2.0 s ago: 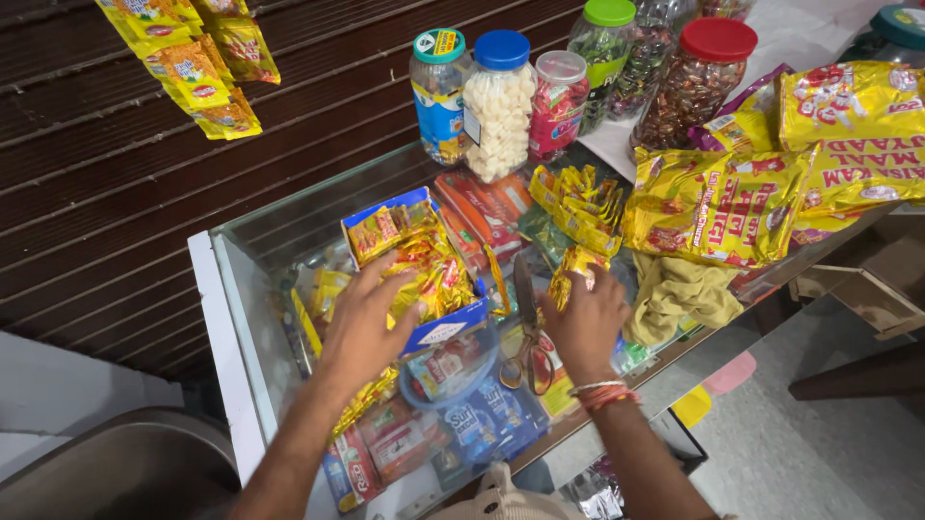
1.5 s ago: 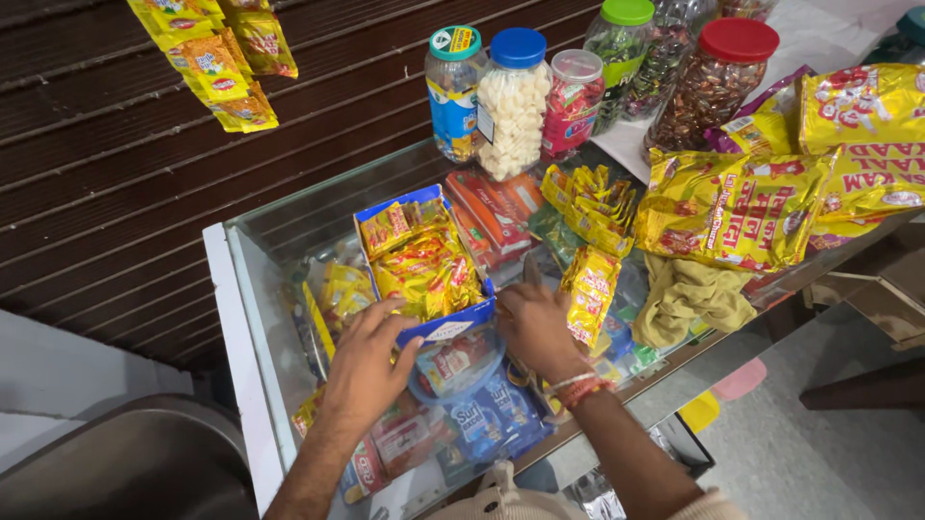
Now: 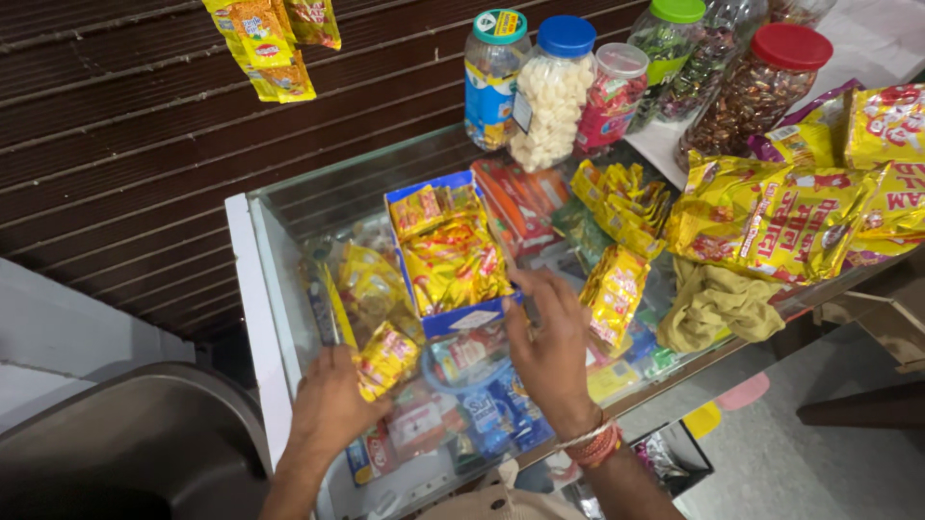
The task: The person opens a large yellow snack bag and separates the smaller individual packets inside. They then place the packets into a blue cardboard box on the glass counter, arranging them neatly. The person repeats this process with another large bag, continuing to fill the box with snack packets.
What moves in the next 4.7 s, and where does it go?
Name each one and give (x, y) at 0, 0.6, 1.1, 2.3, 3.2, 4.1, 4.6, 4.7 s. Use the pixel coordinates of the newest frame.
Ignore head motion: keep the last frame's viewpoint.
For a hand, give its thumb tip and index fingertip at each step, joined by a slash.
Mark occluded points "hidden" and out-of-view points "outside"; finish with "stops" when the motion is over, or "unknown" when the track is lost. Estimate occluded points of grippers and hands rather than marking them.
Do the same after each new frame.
stack of yellow snack packets: (382, 361) (376, 334) (373, 353) (455, 234) stops
stack of yellow snack packets: (614, 296) (614, 296) (614, 296) (614, 296) (614, 296) (604, 277) (597, 265) (598, 277)
left hand: (386, 398)/(353, 352) (373, 333)/(407, 311) (378, 341)/(409, 327) (440, 274)/(438, 230) (454, 273)/(456, 252) (465, 269)/(469, 231) (454, 263)/(448, 257) (453, 262)/(444, 255)
right hand: (510, 303)/(514, 272) (408, 380)/(425, 300) (404, 412)/(415, 335) (487, 247)/(492, 223) (488, 236)/(495, 208) (580, 281)/(635, 251) (588, 284)/(623, 256) (607, 267)/(629, 255)

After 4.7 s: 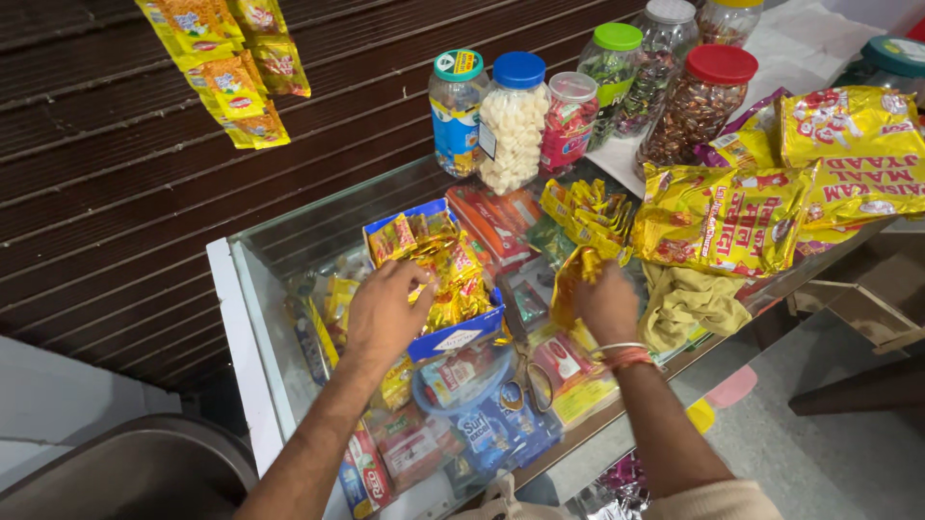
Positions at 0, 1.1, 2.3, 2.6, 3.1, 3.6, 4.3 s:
stack of yellow snack packets: (575, 289) (508, 269) (433, 274) (433, 276) (446, 288) (446, 293) (434, 298)
left hand: (432, 288)/(423, 282) (463, 261)/(488, 222) (427, 303)/(413, 275) (429, 293)/(411, 264) (425, 316)/(429, 283) (429, 327)/(430, 310) (422, 328)/(417, 300)
right hand: (584, 279)/(604, 265) (519, 226)/(490, 222) (435, 263)/(469, 210) (442, 267)/(463, 212) (463, 260)/(465, 227) (475, 295)/(465, 268) (454, 286)/(454, 248)

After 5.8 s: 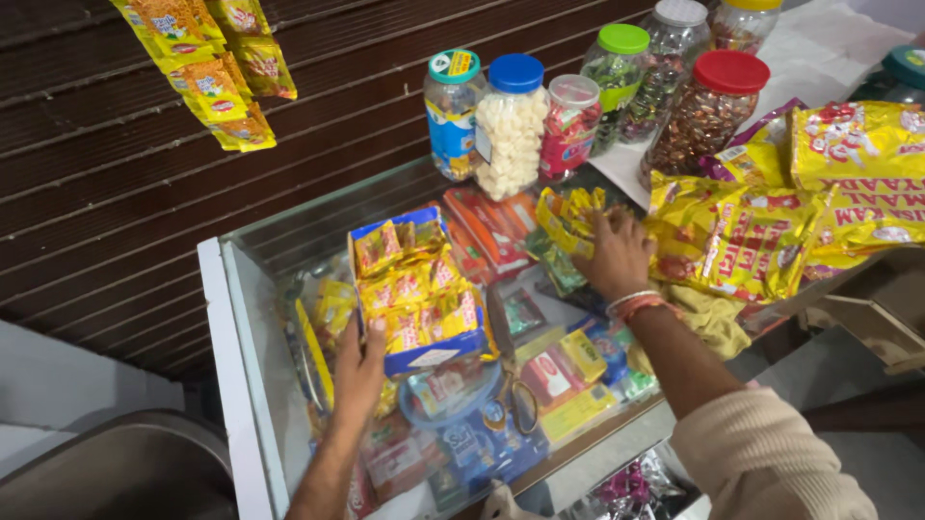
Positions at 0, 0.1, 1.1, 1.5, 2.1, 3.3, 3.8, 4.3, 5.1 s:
blue cardboard box: (416, 292) (414, 294) (423, 238) stops
long strip of yellow-orange sachets: (575, 220) (567, 218) (510, 305) (381, 354) (362, 359) (377, 400) (373, 388) stops
thin yellow wrapper strip: (488, 335) (488, 335) (488, 335) (488, 335) (500, 287) (562, 304) stops
left hand: (378, 324)/(374, 304) (368, 329)/(353, 316) (388, 270)/(396, 262) (384, 346)/(393, 325) (386, 374)/(356, 357) (443, 379)/(418, 389) (431, 360)/(421, 372) (433, 354)/(415, 367) (425, 384)/(423, 376)
right hand: (574, 259)/(596, 207) (571, 259)/(589, 200) (517, 315)/(503, 287) (420, 354)/(404, 302) (513, 300)/(507, 295) (452, 376)/(462, 374) (445, 354)/(450, 365) (449, 347)/(450, 359) (476, 373)/(457, 353)

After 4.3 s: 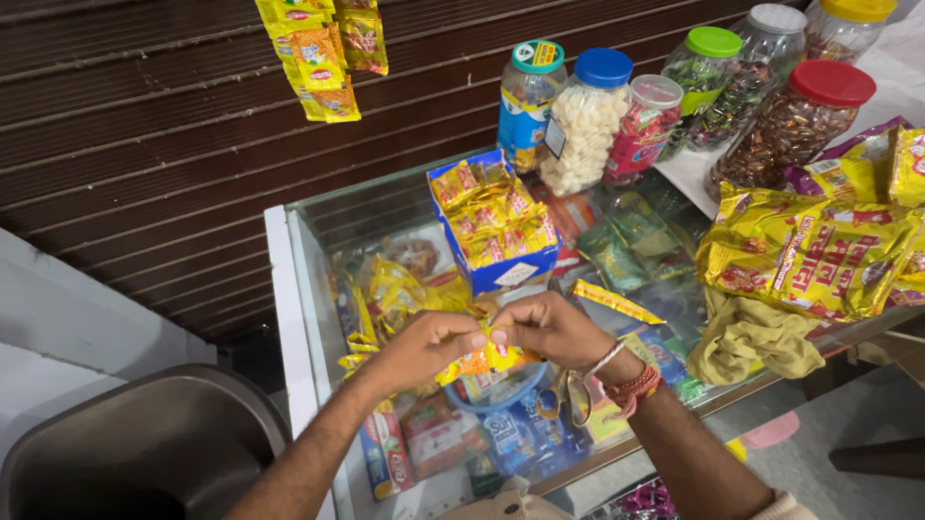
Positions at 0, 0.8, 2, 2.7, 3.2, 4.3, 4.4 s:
single yellow-orange sachet: hidden (540, 360) (513, 225) (483, 247) stops
left hand: (483, 339)/(462, 350) (472, 368)/(468, 361) (470, 359)/(467, 357) (481, 366)/(472, 370) (481, 350)/(475, 346) (478, 323)/(481, 325) (480, 323)/(480, 325)
right hand: (498, 334)/(497, 347) (524, 363)/(504, 341) (510, 219)/(508, 198) (486, 258)/(481, 256) (503, 333)/(501, 327) (510, 322)/(500, 320) (511, 333)/(496, 320)

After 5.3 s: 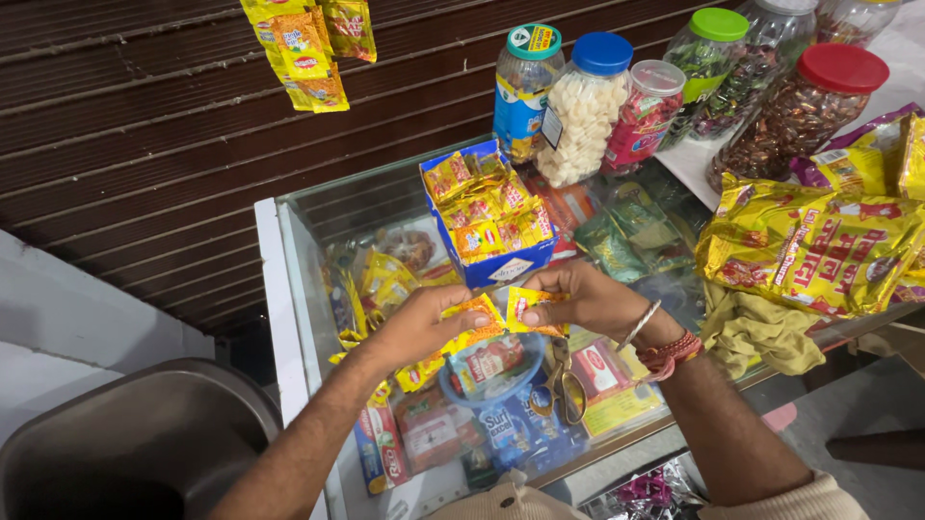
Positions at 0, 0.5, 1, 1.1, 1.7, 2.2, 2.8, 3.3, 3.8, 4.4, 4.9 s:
long strip of yellow-orange sachets: (416, 354) (402, 347) (394, 347) (391, 345) (391, 350) (389, 348) (395, 351) (389, 345) (387, 344) (381, 343) (392, 341)
single yellow-orange sachet: (535, 311) (569, 240) (468, 207) (461, 215) (458, 219) (464, 212) stops
single yellow-orange sachet: hidden hidden hidden hidden hidden hidden hidden hidden hidden (530, 299) (585, 244)
left hand: (482, 321)/(482, 314) (454, 310)/(453, 302) (467, 338)/(477, 319) (463, 342)/(477, 326) (476, 342)/(488, 327) (475, 342)/(484, 334) (473, 323)/(464, 310) (482, 332)/(473, 342) (488, 328)/(475, 335) (488, 306)/(489, 307) (479, 316)/(474, 318)
right hand: (527, 318)/(512, 309) (559, 245)/(557, 240) (484, 208)/(466, 197) (476, 208)/(459, 200) (474, 230)/(455, 226) (478, 183)/(471, 173) (492, 338)/(478, 313) (512, 308)/(499, 313) (521, 301)/(506, 311) (531, 285)/(516, 290) (580, 233)/(571, 241)

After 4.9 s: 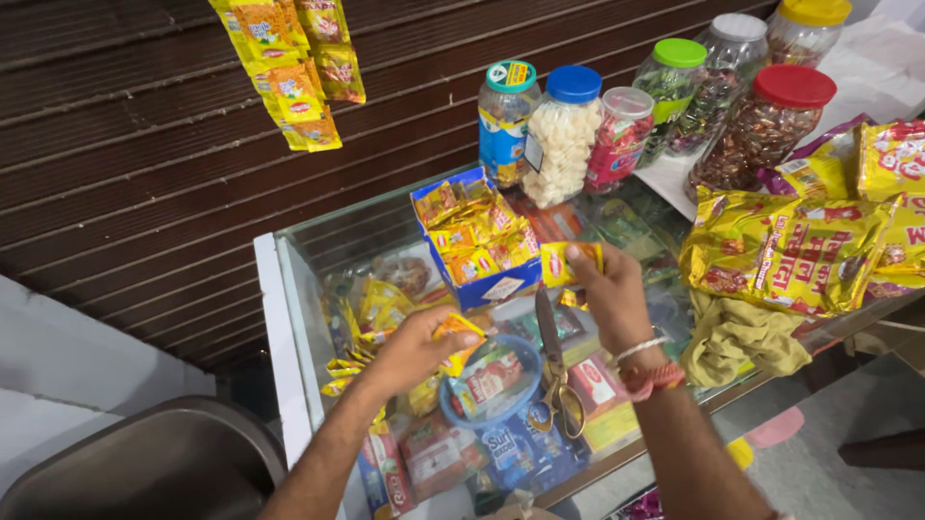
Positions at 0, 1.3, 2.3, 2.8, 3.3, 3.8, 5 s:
long strip of yellow-orange sachets: (390, 368) (386, 372) (382, 375) (382, 382) (379, 384) (376, 389) (394, 383)
single yellow-orange sachet: (569, 263) (481, 263) stops
single yellow-orange sachet: hidden hidden (528, 331) (526, 321) (503, 254) (456, 240) (456, 240)
left hand: (474, 339)/(469, 341) (486, 359)/(486, 348) (493, 349)/(491, 347) (506, 364)/(501, 359) (481, 363)/(492, 353) (471, 355)/(463, 359) (496, 362)/(498, 365)
right hand: (566, 253)/(559, 261) (502, 353)/(496, 337) (524, 316)/(519, 326) (530, 311)/(526, 317) (503, 245)/(508, 235) (471, 286)/(467, 280) (521, 333)/(515, 344)

